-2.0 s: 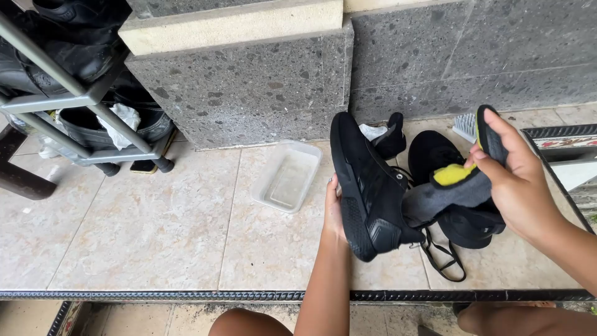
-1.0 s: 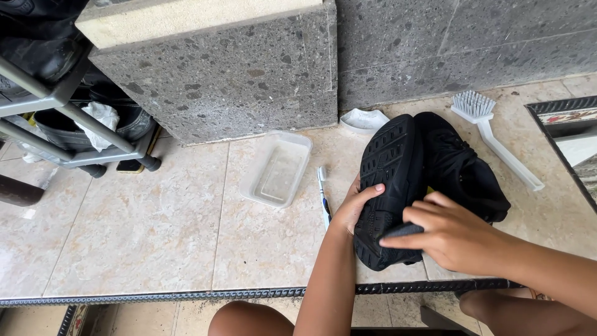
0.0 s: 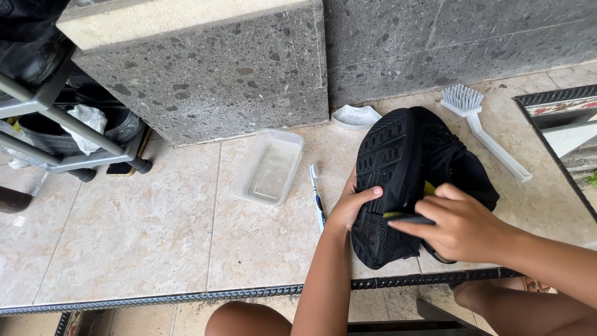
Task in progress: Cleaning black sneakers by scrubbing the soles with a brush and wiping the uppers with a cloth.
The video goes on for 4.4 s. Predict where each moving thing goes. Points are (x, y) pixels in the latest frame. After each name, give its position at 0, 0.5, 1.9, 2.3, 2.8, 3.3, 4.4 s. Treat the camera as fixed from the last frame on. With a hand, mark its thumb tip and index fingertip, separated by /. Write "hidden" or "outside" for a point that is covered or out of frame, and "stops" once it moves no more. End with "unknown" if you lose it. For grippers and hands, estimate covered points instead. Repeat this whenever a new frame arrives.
gray and yellow cloth: (412, 218) (413, 210) (422, 212) (427, 208) (425, 197) (440, 194) (438, 202)
right hand: (423, 219)/(390, 224) (423, 212)/(390, 211) (437, 229)/(400, 209) (441, 222)/(403, 205) (442, 217)/(402, 192) (448, 204)/(407, 180) (438, 201)/(403, 194)

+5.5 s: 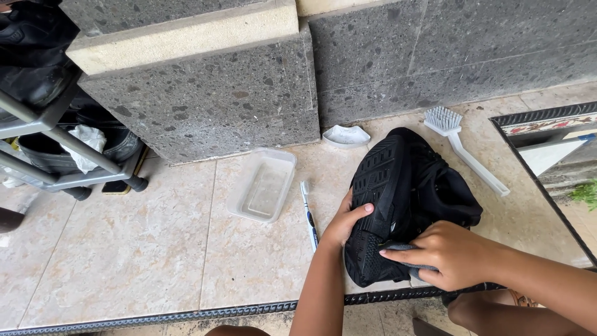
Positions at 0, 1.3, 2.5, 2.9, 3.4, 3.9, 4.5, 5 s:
black sneaker: (381, 207) (379, 205) (373, 203) (374, 203) (372, 202) (380, 207) (391, 220) (389, 215)
gray and yellow cloth: (406, 249) (402, 269) (374, 273) (375, 264) (380, 264) (392, 232) (419, 223) (419, 211)
left hand: (373, 206)/(372, 180) (371, 197)/(372, 181) (362, 196)/(367, 186) (354, 195)/(367, 185) (350, 196)/(366, 187) (360, 202)/(373, 191) (379, 216)/(383, 191) (379, 205)/(379, 185)
right hand: (422, 259)/(383, 250) (391, 279)/(357, 251) (386, 266)/(358, 274) (388, 255)/(359, 263) (386, 265)/(382, 267) (400, 239)/(375, 241) (424, 227)/(397, 228) (425, 222)/(396, 219)

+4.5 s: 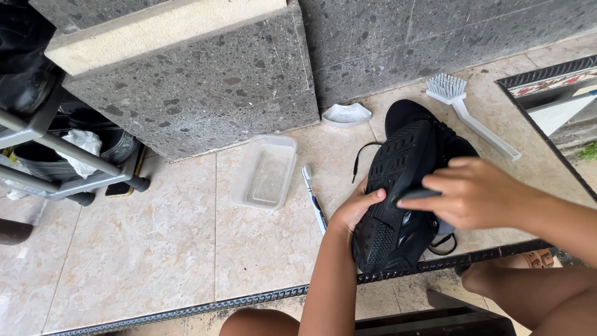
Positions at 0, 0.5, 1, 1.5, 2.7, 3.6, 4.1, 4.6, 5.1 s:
black sneaker: (396, 194) (394, 190) (394, 190) (392, 186) (369, 179) (372, 179) (375, 180) (387, 184) (387, 184)
gray and yellow cloth: (425, 195) (426, 183) (435, 193) (434, 194) (398, 240) (389, 243) (391, 221) (396, 199) (420, 190)
left hand: (384, 192)/(386, 166) (384, 180)/(382, 160) (379, 172)/(379, 159) (377, 170)/(376, 156) (339, 159)/(368, 158) (346, 159)/(371, 158) (352, 161)/(365, 155) (365, 166)/(369, 155) (367, 168)/(368, 154)
right hand: (432, 198)/(403, 202) (432, 193)/(402, 193) (436, 179)/(401, 180) (438, 190)/(403, 186) (410, 229)/(381, 239) (401, 236)/(374, 247) (403, 221)/(374, 229) (406, 206)/(378, 212) (419, 182)/(391, 183)

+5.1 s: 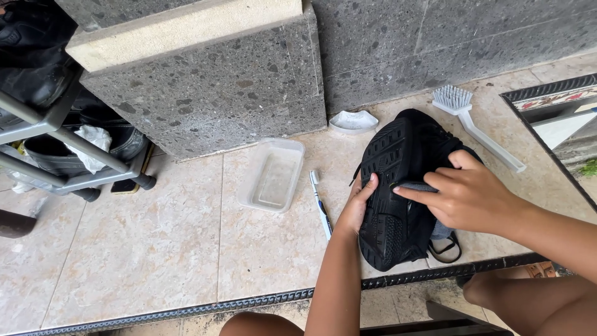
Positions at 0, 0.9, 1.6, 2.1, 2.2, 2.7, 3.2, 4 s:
black sneaker: (395, 191) (395, 193) (393, 192) (356, 184) (354, 184) (376, 180) (365, 172) (358, 171)
gray and yellow cloth: (427, 198) (430, 193) (412, 213) (406, 214) (405, 218) (423, 201) (404, 222) (402, 219)
left hand: (375, 174)/(376, 161) (377, 174)/(375, 162) (377, 178)/(380, 160) (344, 165)/(368, 169) (341, 167)/(371, 168) (348, 176)/(386, 173) (341, 174)/(382, 170) (334, 171)/(378, 158)
right hand: (427, 190)/(399, 190) (428, 197)/(403, 196) (423, 216)/(395, 218) (410, 230)/(391, 221) (403, 238)/(390, 222) (411, 207)/(408, 172) (398, 224)/(384, 200) (434, 188)/(389, 201)

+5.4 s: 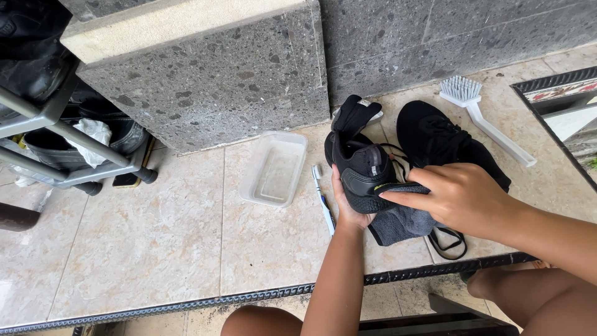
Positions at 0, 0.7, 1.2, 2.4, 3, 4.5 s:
gray and yellow cloth: (404, 215) (406, 212) (414, 202) (416, 205) (410, 213) (408, 211)
left hand: (336, 165)/(376, 154) (333, 166)/(375, 152) (334, 166)/(372, 154) (336, 164)/(379, 148) (343, 169)/(387, 154) (347, 165)/(391, 157)
right hand: (440, 185)/(386, 193) (440, 184)/(389, 190) (446, 172)/(399, 177) (449, 172)/(406, 177) (439, 182)/(395, 196) (427, 183)/(389, 191)

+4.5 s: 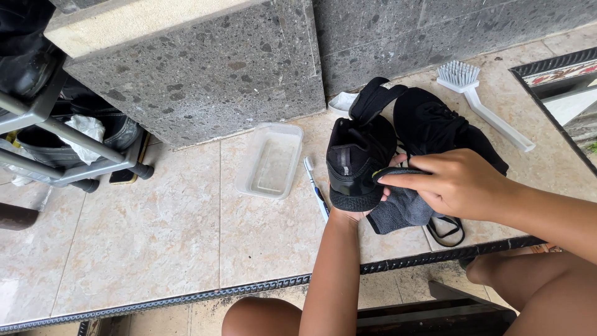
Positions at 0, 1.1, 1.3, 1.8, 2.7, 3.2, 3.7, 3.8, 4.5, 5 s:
gray and yellow cloth: (404, 201) (400, 200) (401, 200) (393, 209) (392, 205) (394, 202) (395, 202) (393, 210) (403, 202) (404, 201)
left hand: (343, 155)/(387, 146) (339, 156)/(380, 149) (339, 155)/(379, 148) (338, 154)/(377, 147) (340, 154)/(377, 147) (338, 153)/(374, 147) (336, 155)/(372, 149) (336, 155)/(371, 150) (334, 158)/(368, 153) (334, 159)/(369, 154)
right hand: (423, 172)/(385, 181) (416, 173)/(381, 179) (418, 172)/(382, 179) (407, 188)/(372, 191) (403, 182)/(370, 187) (400, 176)/(370, 181) (401, 181)/(374, 187) (402, 185)/(378, 192) (420, 159)/(374, 173) (418, 159)/(373, 172)

